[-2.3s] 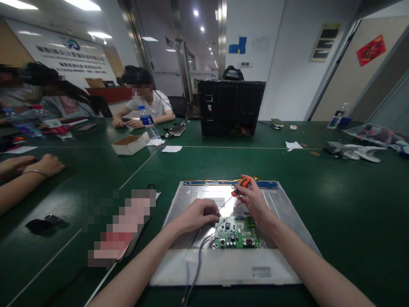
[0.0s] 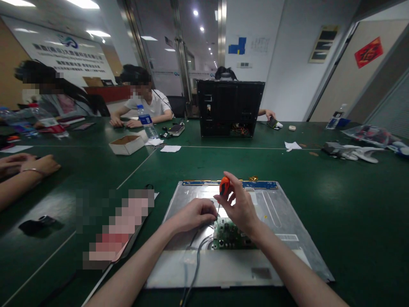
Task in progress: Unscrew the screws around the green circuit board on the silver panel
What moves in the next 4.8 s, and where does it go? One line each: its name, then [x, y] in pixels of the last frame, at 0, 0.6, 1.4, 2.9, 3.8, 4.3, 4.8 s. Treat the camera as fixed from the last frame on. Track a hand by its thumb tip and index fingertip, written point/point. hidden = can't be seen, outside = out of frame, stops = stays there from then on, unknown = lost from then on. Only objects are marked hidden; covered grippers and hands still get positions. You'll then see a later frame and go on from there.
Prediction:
right hand: [217, 197]/[221, 174] [223, 201]/[230, 175] [223, 200]/[232, 174] [223, 202]/[230, 177] stops

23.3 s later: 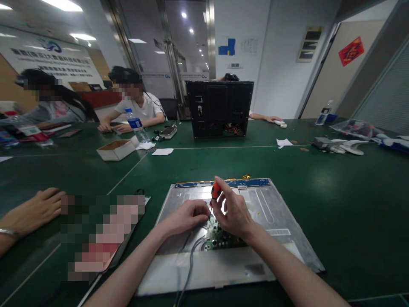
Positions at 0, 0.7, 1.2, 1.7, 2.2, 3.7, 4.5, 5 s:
orange and black screwdriver: [215, 194] [214, 196] [214, 197] [214, 196] [213, 196] [214, 195] [215, 195] [207, 193]
right hand: [215, 204]/[215, 179] [214, 205]/[215, 179] [212, 204]/[214, 181] [213, 204]/[214, 180] [213, 204]/[214, 181] [213, 204]/[214, 179] [211, 202]/[214, 181] [201, 202]/[201, 185]

